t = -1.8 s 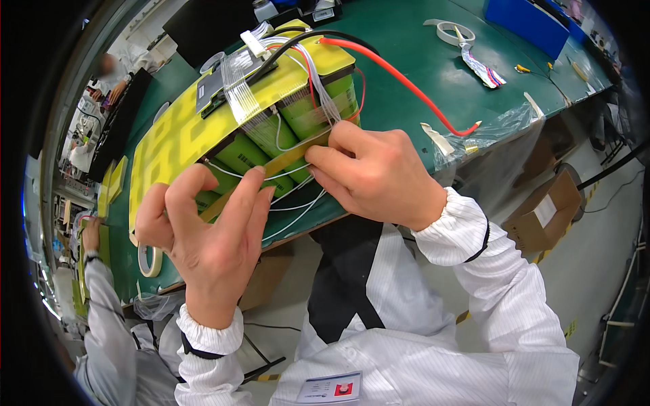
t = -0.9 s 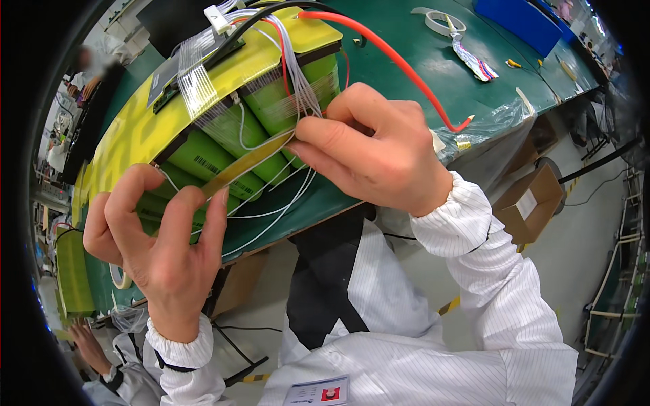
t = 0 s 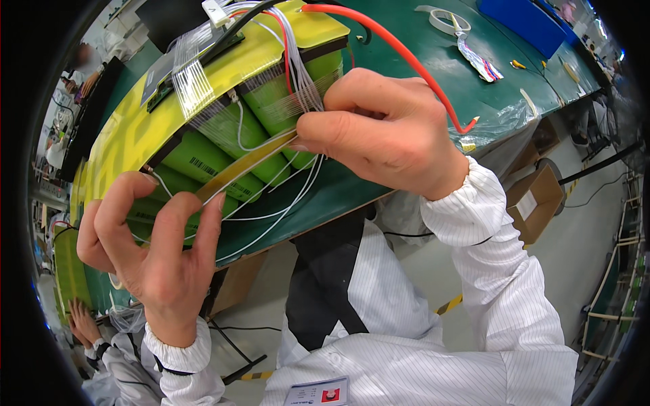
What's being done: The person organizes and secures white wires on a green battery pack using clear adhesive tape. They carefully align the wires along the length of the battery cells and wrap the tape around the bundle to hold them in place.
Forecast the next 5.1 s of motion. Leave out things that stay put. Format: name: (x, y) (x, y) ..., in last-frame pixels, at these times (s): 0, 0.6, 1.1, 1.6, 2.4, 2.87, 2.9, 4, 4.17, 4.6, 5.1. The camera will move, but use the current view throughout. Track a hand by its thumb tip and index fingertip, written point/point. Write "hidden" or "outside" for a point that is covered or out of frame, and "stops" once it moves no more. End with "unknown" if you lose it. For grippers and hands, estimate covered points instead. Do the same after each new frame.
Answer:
bundle of thin white wires: (267, 154) (268, 148) (270, 144) stops
left hand: (205, 204)/(184, 204) (199, 206)/(180, 205) (201, 203)/(181, 202) (199, 202)/(182, 205) (205, 198)/(183, 196) (207, 193)/(185, 195) (207, 193)/(184, 195) (215, 184)/(187, 188) (216, 186)/(191, 190) (213, 187)/(192, 188) (207, 193)/(193, 187)
right hand: (319, 144)/(316, 131) (313, 137)/(314, 123) (317, 137)/(317, 126) (307, 146)/(344, 100) (316, 133)/(343, 105) (321, 133)/(351, 122) (323, 135)/(353, 125) (307, 145)/(329, 133) (311, 145)/(331, 134) (304, 143)/(326, 133) (302, 143)/(333, 125)

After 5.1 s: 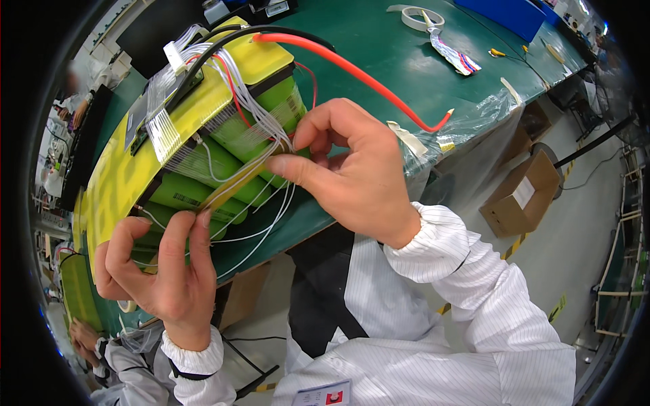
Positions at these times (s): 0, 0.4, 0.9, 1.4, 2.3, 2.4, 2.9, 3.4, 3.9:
bundle of thin white wires: (250, 166) (248, 169) (247, 168) (246, 169) (248, 168) (248, 167) (238, 178) (207, 208) (208, 209)
left hand: (197, 220)/(182, 216) (190, 230)/(178, 226) (181, 232)/(171, 231) (181, 231)/(169, 229) (180, 230)/(167, 231) (184, 230)/(171, 230) (188, 251)/(172, 262) (177, 231)/(166, 243) (189, 232)/(170, 242)
right hand: (277, 165)/(304, 144) (272, 177)/(302, 148) (267, 173)/(306, 148) (280, 164)/(300, 145) (286, 150)/(304, 142) (285, 149)/(306, 141) (275, 171)/(278, 161) (251, 192)/(229, 189) (233, 198)/(239, 190)

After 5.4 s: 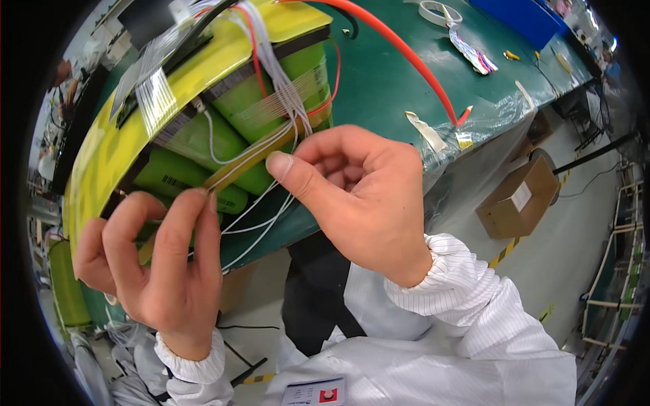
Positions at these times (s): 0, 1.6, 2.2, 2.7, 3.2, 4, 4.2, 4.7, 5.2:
bundle of thin white wires: (252, 152) (232, 166) (231, 166) (228, 166) (232, 164) (249, 152) (259, 145) (262, 143) (265, 141)
left hand: (200, 202)/(189, 189) (167, 219)/(152, 215) (171, 220)/(152, 220) (170, 220)/(151, 220) (173, 214)/(154, 217) (209, 208)/(202, 199) (224, 186)/(230, 171) (223, 177)/(224, 163) (224, 182)/(234, 161)
right hand: (277, 163)/(296, 163) (313, 167)/(287, 138) (297, 153)/(276, 135) (297, 149)/(277, 138) (288, 150)/(287, 142) (304, 133)/(293, 120) (303, 131)/(292, 125) (305, 136)/(319, 115) (301, 144)/(319, 116)

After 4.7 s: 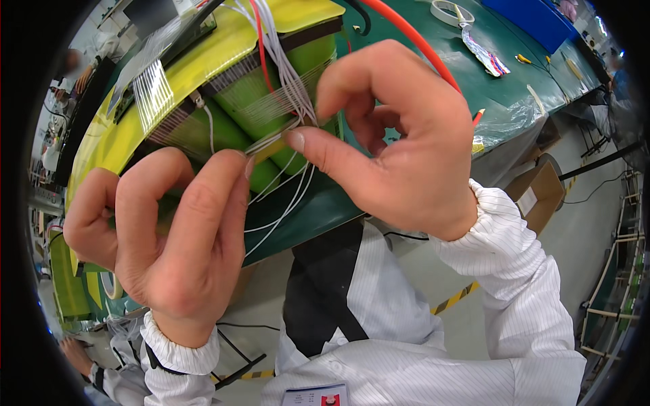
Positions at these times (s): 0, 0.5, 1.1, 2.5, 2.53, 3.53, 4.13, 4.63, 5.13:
bundle of thin white wires: (268, 140) (272, 138) (274, 138) (251, 159) (250, 160) (225, 183) (212, 188) stops
left hand: (227, 175)/(227, 161) (228, 180)/(238, 159) (226, 191)/(242, 164) (182, 250)/(167, 250) (178, 251)/(163, 252) (155, 262)/(141, 264) (133, 257)/(124, 259) (131, 258)/(124, 259) (145, 252)/(135, 255)
right hand: (314, 135)/(330, 112) (309, 142)/(330, 113) (305, 144)/(322, 126) (333, 161)/(313, 142) (333, 160)/(313, 141) (312, 144)/(321, 128) (323, 133)/(337, 120) (318, 134)/(329, 121) (318, 137)/(331, 119)

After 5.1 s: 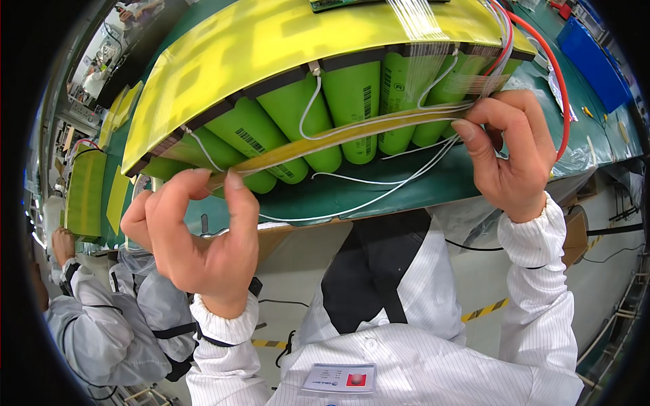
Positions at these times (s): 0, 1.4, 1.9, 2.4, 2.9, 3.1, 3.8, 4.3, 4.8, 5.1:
bundle of thin white wires: (361, 124) (374, 117) (372, 116) (381, 113) (381, 112) (395, 109) (406, 100) (414, 103) (400, 105) (400, 105)
left hand: (226, 176)/(218, 173) (220, 172)/(204, 172) (206, 172)/(193, 171) (288, 164)/(239, 144) (346, 118)/(316, 51) (353, 117)/(329, 57) (382, 114)/(405, 89) (390, 121)/(415, 114) (361, 156)/(380, 142) (277, 212)/(274, 192)
right hand: (454, 121)/(473, 112) (447, 114)/(465, 109) (444, 118)/(464, 115) (434, 119)/(466, 119) (414, 120)/(475, 137) (435, 117)/(494, 139) (439, 118)/(473, 128) (449, 117)/(472, 111) (474, 133)/(489, 129) (465, 167)/(475, 162)

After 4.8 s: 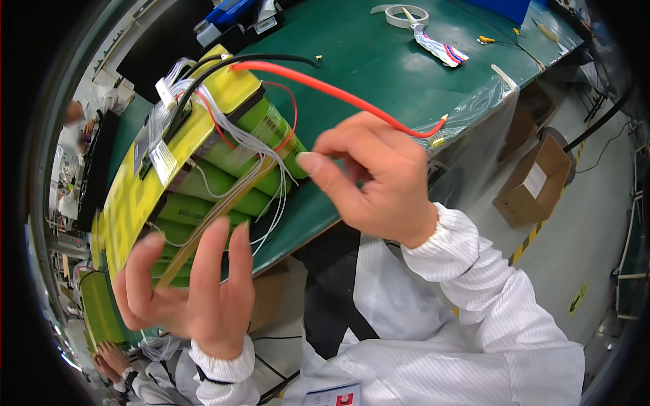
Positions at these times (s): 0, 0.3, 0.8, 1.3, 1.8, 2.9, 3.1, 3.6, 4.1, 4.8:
bundle of thin white wires: (244, 179) (244, 179) (274, 208) (282, 183) (268, 189) (250, 184) (247, 187) (245, 188) (240, 191) (250, 178)
left hand: (227, 234)/(219, 227) (218, 284)/(205, 272) (261, 234)/(253, 222) (275, 204)/(268, 205) (260, 215)/(254, 215) (254, 207)/(245, 210) (251, 211)/(244, 213) (246, 229)/(239, 234) (240, 234)/(231, 242) (236, 211)/(231, 226)
right hand: (307, 165)/(316, 155) (324, 194)/(325, 187) (312, 199)/(297, 191) (320, 186)/(308, 176) (287, 189)/(280, 178) (272, 185)/(266, 174) (273, 188)/(261, 175) (270, 189)/(256, 175) (275, 191)/(262, 180) (275, 173)/(282, 166)

